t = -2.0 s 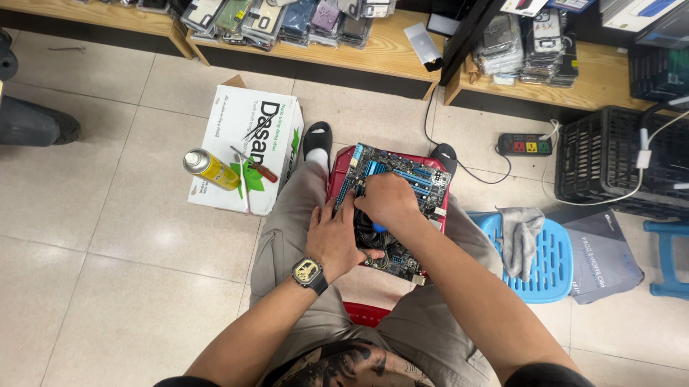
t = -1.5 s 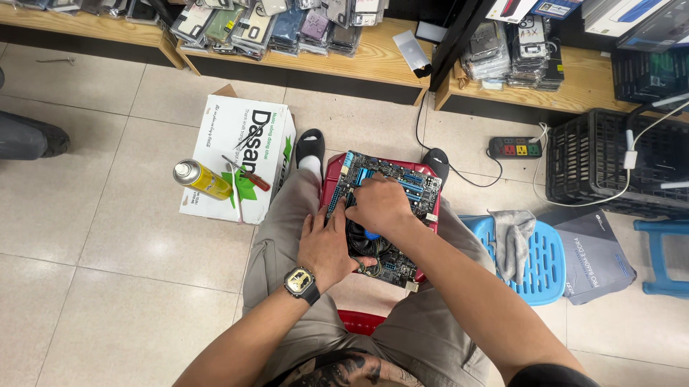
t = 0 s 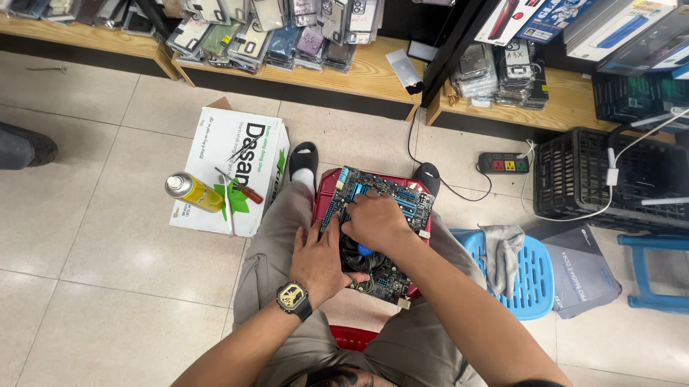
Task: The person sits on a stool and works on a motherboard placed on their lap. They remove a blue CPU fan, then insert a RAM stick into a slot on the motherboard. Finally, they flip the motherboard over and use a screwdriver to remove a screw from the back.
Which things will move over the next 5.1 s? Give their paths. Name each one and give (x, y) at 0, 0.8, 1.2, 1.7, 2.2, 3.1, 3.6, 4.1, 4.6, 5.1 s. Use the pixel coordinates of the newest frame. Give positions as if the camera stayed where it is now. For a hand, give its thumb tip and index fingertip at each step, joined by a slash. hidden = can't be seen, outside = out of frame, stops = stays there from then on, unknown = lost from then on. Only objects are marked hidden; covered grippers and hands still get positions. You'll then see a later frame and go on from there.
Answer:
black RAM stick with white label: hidden hidden hidden hidden hidden hidden hidden (336, 266) (339, 269) (361, 273)
red and black RAM stick: hidden hidden hidden hidden hidden hidden hidden (343, 265) (345, 267) (365, 269)
left hand: (366, 279)/(335, 215) (369, 279)/(338, 217) (367, 278)/(337, 216) (368, 278)/(337, 215) (366, 278)/(336, 217) (366, 281)/(337, 217) (363, 280)/(335, 216) (365, 312)/(328, 247) (342, 221)/(334, 211) (339, 248)/(303, 208)
right hand: (343, 221)/(355, 212) (341, 246)/(355, 217) (346, 239)/(358, 219) (350, 225)/(355, 218) (341, 214)/(355, 218) (343, 210)/(359, 228) (334, 217)/(353, 221) (406, 249)/(413, 245) (358, 314)/(351, 320) (399, 291)/(400, 290)

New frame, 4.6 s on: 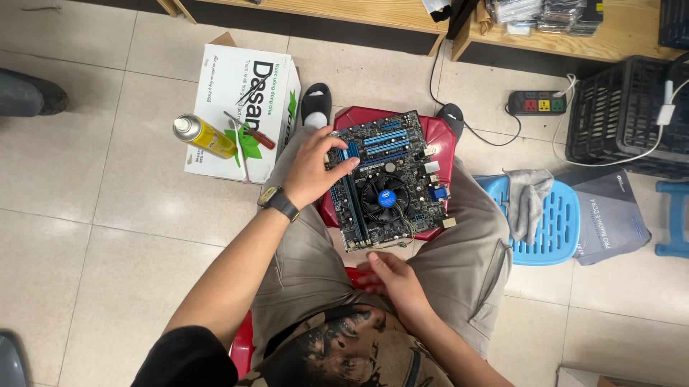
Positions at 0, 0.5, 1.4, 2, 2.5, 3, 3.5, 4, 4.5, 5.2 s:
black RAM stick with white label: (352, 212) (375, 216) (383, 213) (384, 212) (383, 210) (385, 210) (385, 210) (383, 209) (357, 220) (349, 202)
red and black RAM stick: (358, 210) (379, 211) (386, 207) (387, 207) (387, 205) (387, 205) (387, 205) (386, 204) (363, 217) (354, 202)
left hand: (355, 161)/(346, 152) (352, 190)/(314, 150) (358, 190)/(319, 164) (357, 192)/(320, 164) (353, 192)/(319, 158) (360, 189)/(358, 187) (363, 188)/(361, 185) (353, 186)/(354, 183) (354, 181)/(323, 155) (354, 251)/(350, 172)
right hand: (372, 255)/(365, 261) (415, 234)/(415, 233) (433, 223)/(429, 215) (433, 221)/(430, 215) (432, 222)/(430, 210) (423, 218)/(423, 212) (425, 216)/(427, 215) (425, 219)/(427, 217) (380, 246)/(379, 245) (413, 210)/(424, 192)

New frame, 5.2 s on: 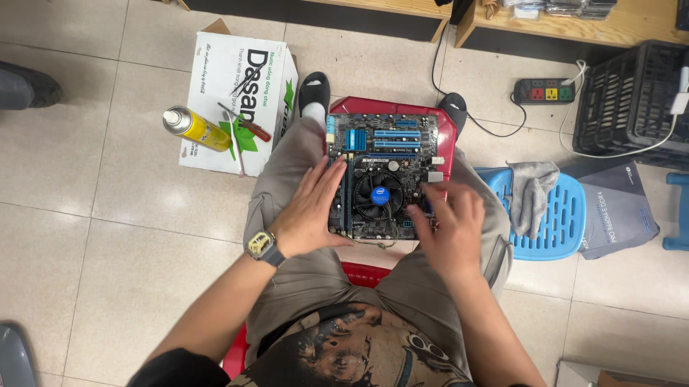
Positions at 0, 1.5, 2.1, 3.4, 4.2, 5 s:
motherboard with CPU fan: (382, 176) (397, 178) (394, 179) (395, 182) (399, 181) (393, 194)
black RAM stick with white label: (344, 197) hidden hidden hidden (357, 100) (354, 130)
red and black RAM stick: (350, 197) hidden hidden hidden (359, 174) (363, 171)
left hand: (351, 247)/(345, 165) (359, 219)/(355, 141) (358, 222)/(343, 154) (360, 222)/(342, 156) (361, 220)/(343, 151) (356, 218)/(341, 156)
right hand: (411, 205)/(423, 186) (346, 178)/(355, 173) (344, 186)/(356, 180) (339, 177)/(350, 169) (386, 93)/(378, 92) (363, 121)/(365, 112)

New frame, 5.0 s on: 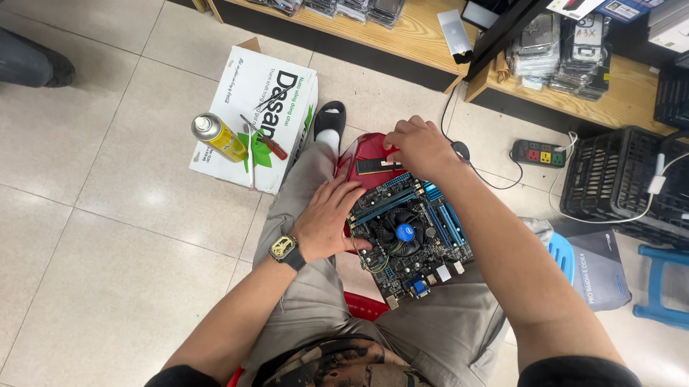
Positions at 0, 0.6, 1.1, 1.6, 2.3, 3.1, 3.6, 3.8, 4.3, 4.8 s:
red and black RAM stick: (385, 206) (386, 204) (385, 202) (385, 202) (380, 208) (399, 147) (383, 164) (383, 164) (392, 168) (392, 168)
left hand: (373, 251)/(364, 188) (348, 209)/(332, 205) (349, 210)/(336, 202) (347, 210)/(338, 200) (386, 252)/(362, 201) (377, 252)/(366, 198) (378, 253)/(369, 195) (377, 252)/(368, 196) (373, 247)/(367, 214) (394, 220)/(378, 216)
right hand: (388, 158)/(391, 149) (424, 176)/(427, 165) (421, 180)/(424, 173) (420, 179)/(423, 177) (391, 206)/(391, 196) (420, 141)/(420, 144) (391, 160)/(394, 160) (391, 162)/(396, 158) (453, 211)/(458, 214) (413, 208)/(421, 205)

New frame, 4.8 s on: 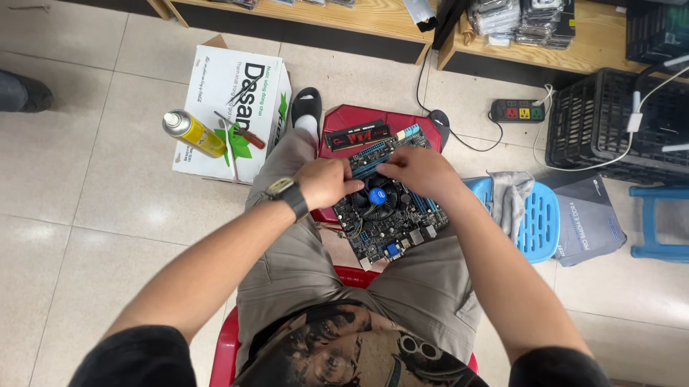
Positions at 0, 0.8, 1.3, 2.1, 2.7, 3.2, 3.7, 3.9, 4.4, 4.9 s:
left hand: (364, 183)/(349, 183) (367, 184)/(349, 184) (367, 184)/(352, 187) (375, 191)/(355, 193) (368, 192)/(353, 188) (373, 173)/(355, 181) (373, 177)/(354, 181) (374, 179)/(354, 182) (373, 184)/(354, 182) (378, 191)/(354, 182)
right hand: (379, 168)/(389, 167) (366, 182)/(377, 172) (365, 179)/(379, 169) (362, 188)/(375, 174) (377, 166)/(379, 167) (364, 153)/(383, 171) (368, 144)/(381, 162) (368, 143)/(381, 161) (366, 149)/(381, 163) (373, 145)/(386, 162)

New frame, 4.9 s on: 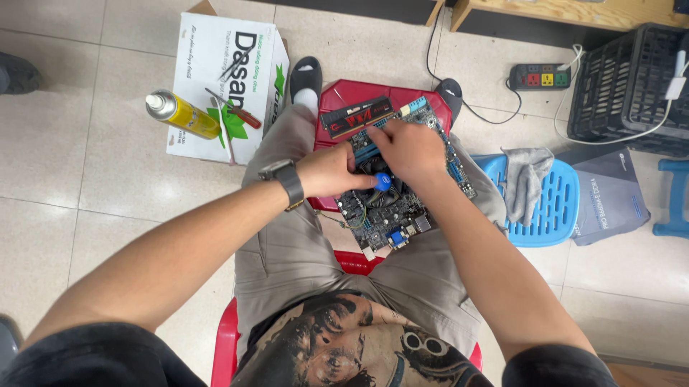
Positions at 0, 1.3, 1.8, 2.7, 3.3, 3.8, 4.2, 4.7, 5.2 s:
left hand: (377, 182)/(353, 170) (389, 209)/(367, 158) (389, 209)/(367, 160) (386, 208)/(367, 160) (389, 205)/(368, 158) (389, 204)/(368, 159) (389, 208)/(369, 160) (387, 210)/(367, 161) (392, 207)/(367, 163)
right hand: (372, 129)/(388, 147) (410, 195)/(416, 186) (415, 162)/(424, 168) (387, 152)/(405, 153) (386, 145)/(401, 149) (387, 144)/(403, 146) (407, 145)/(396, 143) (403, 152)/(404, 154) (399, 162)/(400, 159)

